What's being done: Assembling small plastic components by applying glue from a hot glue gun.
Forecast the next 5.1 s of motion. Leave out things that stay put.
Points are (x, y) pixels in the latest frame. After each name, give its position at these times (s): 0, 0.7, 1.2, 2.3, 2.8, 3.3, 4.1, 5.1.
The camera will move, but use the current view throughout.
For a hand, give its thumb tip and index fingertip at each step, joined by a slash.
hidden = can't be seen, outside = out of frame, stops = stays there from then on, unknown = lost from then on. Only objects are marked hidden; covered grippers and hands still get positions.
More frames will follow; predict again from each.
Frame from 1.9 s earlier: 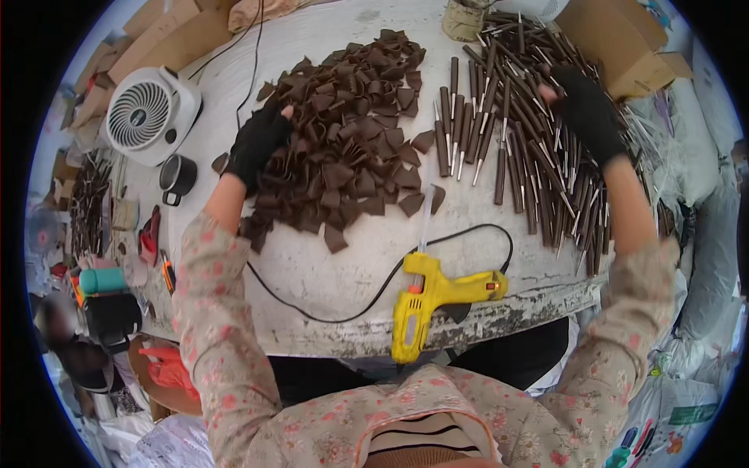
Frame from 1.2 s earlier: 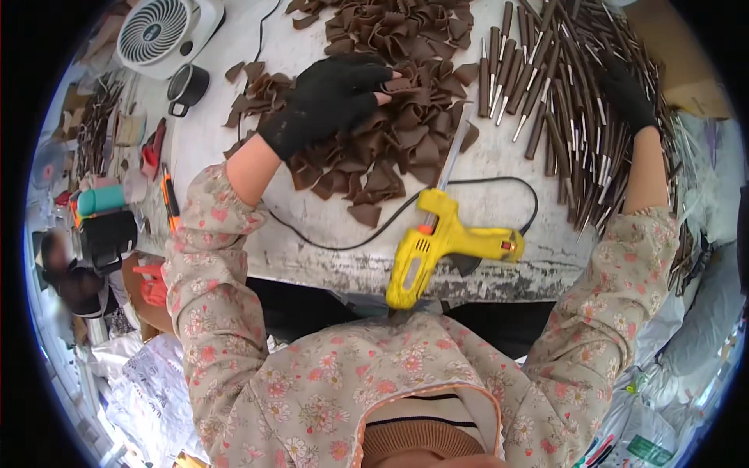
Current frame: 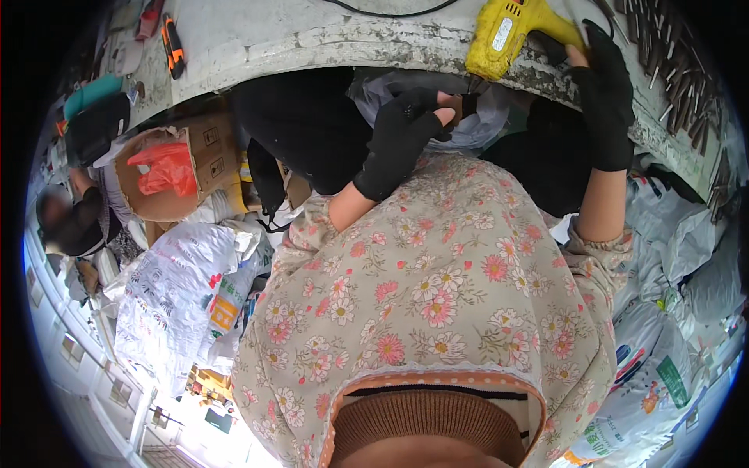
small brown plastic piece: (452, 109) (464, 109) (432, 116) (430, 146) hidden hidden hidden hidden
brown rod with metal tip: (582, 53) (556, 30) (492, 134) (463, 155) hidden hidden hidden hidden
small brown plastic piece: outside outside outside outside outside outside (461, 113) (436, 108)
brown rod with metal tip: hidden hidden hidden hidden outside outside (585, 44) (529, 86)
left hand: (448, 114)/(449, 96) (459, 110)/(459, 102) (423, 77)/(432, 99) (432, 148)/(430, 132) (400, 76)/(394, 60) outside (455, 117)/(455, 103) (420, 78)/(436, 102)
right hand: (573, 48)/(589, 24) (571, 71)/(579, 31) (527, 175)/(517, 133) (480, 170)/(472, 144) (438, 110)/(433, 93) (588, 36)/(589, 18) (580, 49)/(591, 21) (530, 114)/(533, 70)

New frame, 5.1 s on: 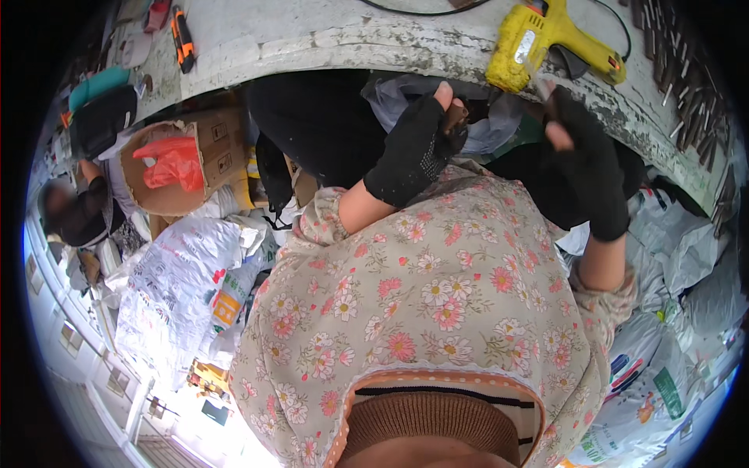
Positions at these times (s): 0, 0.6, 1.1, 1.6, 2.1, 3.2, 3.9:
small brown plastic piece: (454, 116) (458, 138) (452, 149) hidden hidden hidden hidden
brown rod with metal tip: (548, 101) (498, 164) (481, 158) hidden hidden hidden hidden
small brown plastic piece: hidden hidden hidden outside (452, 27) (475, 117) (482, 117)
brown rod with metal tip: hidden hidden hidden hidden hidden (616, 56) (573, 43)
left hand: (438, 84)/(454, 110) (456, 98)/(460, 129) (459, 152)/(457, 142) (440, 70)/(433, 47) (450, 42)/(449, 23) (467, 118)/(472, 112) (476, 115)/(479, 108)
right hand: (547, 127)/(552, 83) (532, 202)/(516, 166) (488, 174)/(485, 146) (449, 123)/(444, 112) (617, 77)/(607, 70) (612, 61)/(620, 31) (576, 69)/(589, 33)

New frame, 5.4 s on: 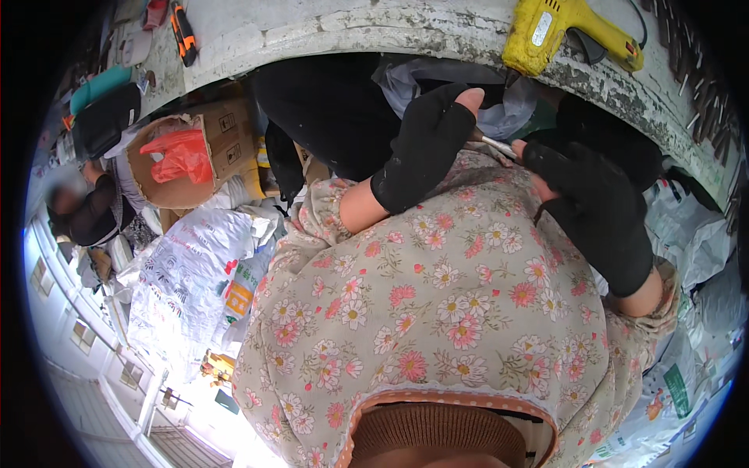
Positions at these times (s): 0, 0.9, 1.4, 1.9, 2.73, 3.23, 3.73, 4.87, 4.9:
small brown plastic piece: hidden hidden outside (479, 99) (499, 103) (466, 107) (470, 127) hidden hidden
brown rod with metal tip: hidden hidden hidden hidden (595, 34) (525, 140) (518, 153) hidden hidden
left hand: (478, 99)/(483, 101) (455, 6)/outside outside (476, 103)/(472, 90) (493, 102)/(494, 92) (458, 65)/(466, 91) (471, 91)/(474, 95) (457, 26)/(453, 4) (463, 7)/outside
right hand: (544, 188)/(525, 150) (442, 101)/(438, 79) unknown

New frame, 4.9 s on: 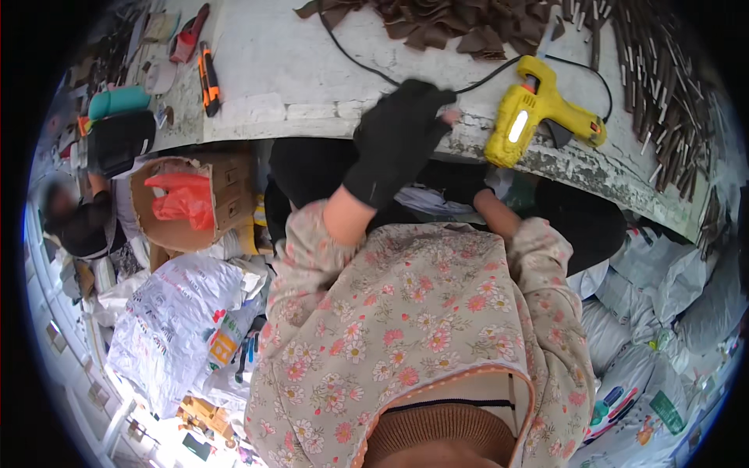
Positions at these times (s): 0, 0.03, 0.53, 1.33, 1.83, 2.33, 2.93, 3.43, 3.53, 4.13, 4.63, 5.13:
small brown plastic piece: hidden hidden (453, 52) (478, 185) (475, 188) (460, 190) (452, 202) (441, 197) hidden hidden hidden hidden
brown rod with metal tip: hidden hidden hidden (566, 113) (568, 114) (503, 218) (479, 214) (471, 200) (469, 194) hidden hidden hidden
left hand: (449, 122)/(448, 101) (455, 103)/(454, 81) (454, 57)/(453, 38) (475, 191)/(478, 188) (468, 177)/(474, 178) (452, 155)/(457, 180) (459, 179)/(459, 186) (437, 224)/(437, 220) (447, 222)/(441, 216) (449, 59)/(449, 42) (469, 6)/outside (422, 156)/(440, 148)
right hand: (433, 186)/(429, 160) (437, 193)/(428, 165) (594, 70)/(597, 58) (552, 136)/(576, 100) (560, 131)/(574, 96) (518, 243)/(510, 212) (494, 241)/(485, 217) (475, 213)/(473, 193) (466, 199)/(460, 175) (436, 192)/(424, 168) (606, 58)/(606, 56) (613, 32)/(615, 25)

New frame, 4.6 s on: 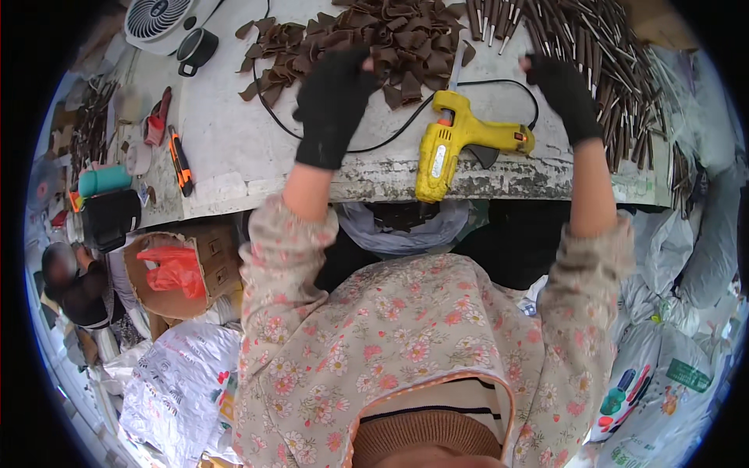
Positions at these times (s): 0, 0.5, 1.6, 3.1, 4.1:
small brown plastic piece: hidden (377, 216) (423, 223) (401, 245) (404, 258)
brown rod with metal tip: hidden hidden (492, 123) (444, 259) (422, 257)
left hand: (374, 62)/(367, 50) (361, 209)/(379, 197) (416, 226)/(416, 218) (396, 212)/(401, 237) (401, 257)/(398, 245)
right hand: (521, 63)/(524, 60) (523, 34)/(527, 25) (497, 149)/(503, 112) (469, 268)/(448, 251) (433, 267)/(425, 250)

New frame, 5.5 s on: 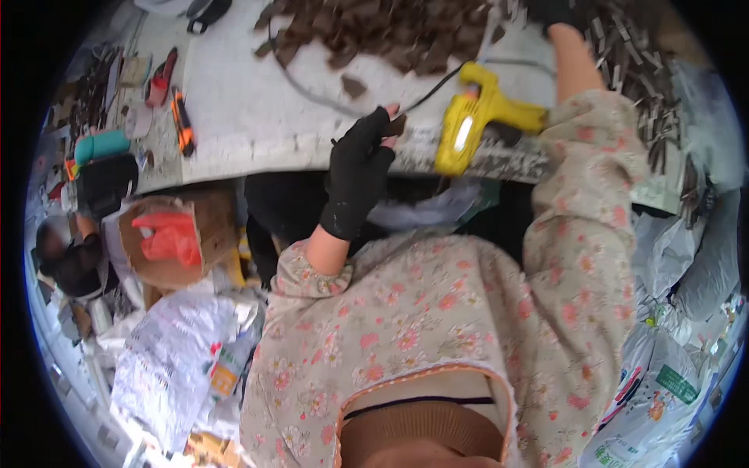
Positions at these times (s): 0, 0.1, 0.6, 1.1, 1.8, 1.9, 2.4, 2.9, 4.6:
small brown plastic piece: (394, 125) (393, 161) (436, 198) (437, 197) (415, 207) (415, 209) (419, 223) (401, 240) hidden
brown rod with metal tip: hidden hidden (518, 111) (515, 108) (457, 229) (465, 221) (444, 234) (420, 242) hidden
left hand: (390, 143)/(391, 109) (392, 172)/(387, 142) (435, 205)/(433, 190) (434, 202)/(432, 189) (402, 178)/(414, 201) (411, 182)/(421, 199) (414, 196)/(419, 206) (395, 244)/(387, 237) (357, 192)/(346, 170)
right hand: outside outside (519, 123)/(526, 90) (516, 131)/(525, 94) (479, 246)/(465, 218) (481, 246)/(469, 217) (475, 255)/(455, 233) (434, 255)/(429, 235) (468, 179)/(473, 163)

